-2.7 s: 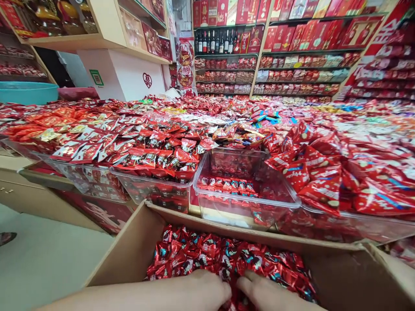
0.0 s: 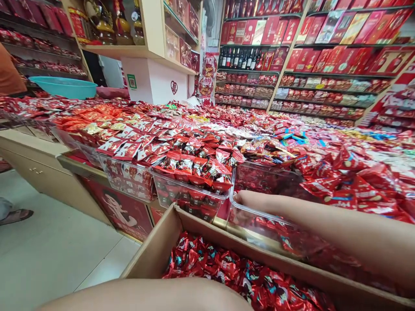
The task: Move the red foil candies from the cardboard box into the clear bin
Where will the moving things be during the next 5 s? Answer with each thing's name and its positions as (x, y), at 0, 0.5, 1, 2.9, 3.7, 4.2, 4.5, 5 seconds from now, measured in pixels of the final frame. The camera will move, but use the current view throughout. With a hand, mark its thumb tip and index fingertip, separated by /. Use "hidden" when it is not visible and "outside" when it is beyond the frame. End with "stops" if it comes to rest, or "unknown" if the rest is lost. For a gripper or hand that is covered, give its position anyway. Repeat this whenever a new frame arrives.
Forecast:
right hand: (231, 227)/(238, 223) (240, 215)/(238, 218) outside (248, 231)/(251, 227) (245, 229)/(238, 229) (275, 219)/(265, 216) (276, 293)/(256, 285) (275, 289)/(270, 293)

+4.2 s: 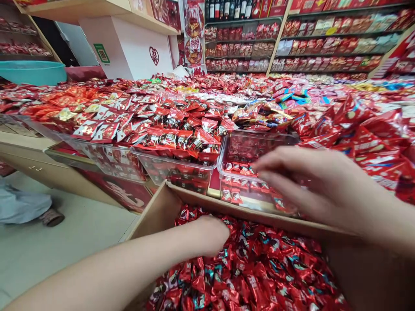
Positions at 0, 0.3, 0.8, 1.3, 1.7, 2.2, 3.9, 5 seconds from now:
red foil candy: hidden hidden (249, 237) (258, 238) (264, 242) hidden hidden hidden
left hand: (221, 249)/(221, 244) (230, 257)/(229, 249) (255, 252)/(246, 251) (271, 254)/(270, 229) (273, 294)/(271, 238) (256, 299)/(264, 274) (271, 234)/(262, 233) (262, 297)/(277, 271)
right hand: (258, 182)/(248, 181) (265, 245)/(248, 241) (262, 243)/(257, 246) (275, 254)/(269, 254) (284, 251)/(284, 260) (271, 180)/(266, 178) (274, 257)/(275, 261) (262, 166)/(258, 169)

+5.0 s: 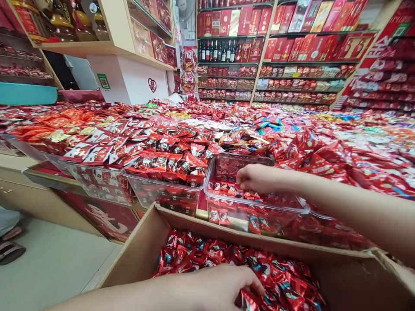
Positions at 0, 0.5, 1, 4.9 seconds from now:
right hand: (247, 187)/(243, 190) (237, 211)/(232, 212) (244, 187)/(245, 192) unknown

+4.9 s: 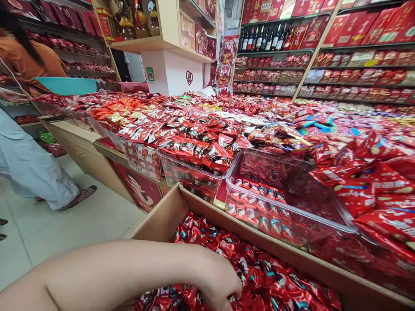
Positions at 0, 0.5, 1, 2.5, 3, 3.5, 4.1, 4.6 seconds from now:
red foil candy: hidden hidden hidden hidden hidden hidden (237, 279) (257, 270)
left hand: outside/(234, 298) (226, 255)/(230, 251) (306, 266)/(293, 261) outside unknown

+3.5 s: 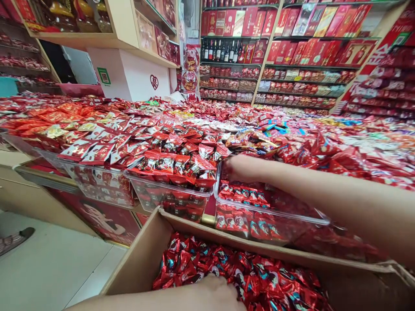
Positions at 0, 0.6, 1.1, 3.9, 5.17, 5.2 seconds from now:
red foil candy: hidden (241, 306) (262, 291) hidden hidden hidden
left hand: outside outside/(242, 301) outside/(264, 271) outside (265, 291)/(249, 269) (266, 293)/(249, 268)
right hand: (231, 179)/(232, 176) outside (267, 283)/(271, 294) (248, 177)/(254, 179) (256, 290)/(254, 289) (257, 289)/(254, 286)

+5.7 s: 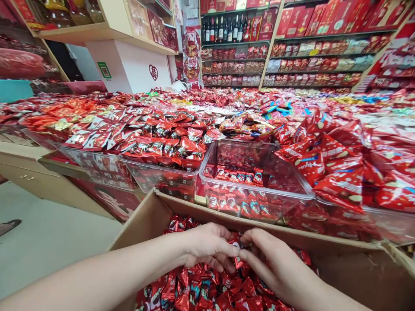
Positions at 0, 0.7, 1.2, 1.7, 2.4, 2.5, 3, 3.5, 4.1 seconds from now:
left hand: (243, 260)/(240, 247) (244, 304)/(246, 306) outside outside/(210, 306) (206, 308)/(211, 297) outside/(213, 296) (202, 285)/(208, 272) (209, 270)/(210, 270) (246, 266)/(249, 253)
right hand: (241, 256)/(240, 253) (233, 164)/(232, 160) (229, 174)/(229, 174) (222, 175)/(227, 172) (220, 167)/(226, 166) (223, 170)/(230, 169) (224, 170)/(228, 170) (256, 298)/(253, 300) (255, 267)/(259, 260)

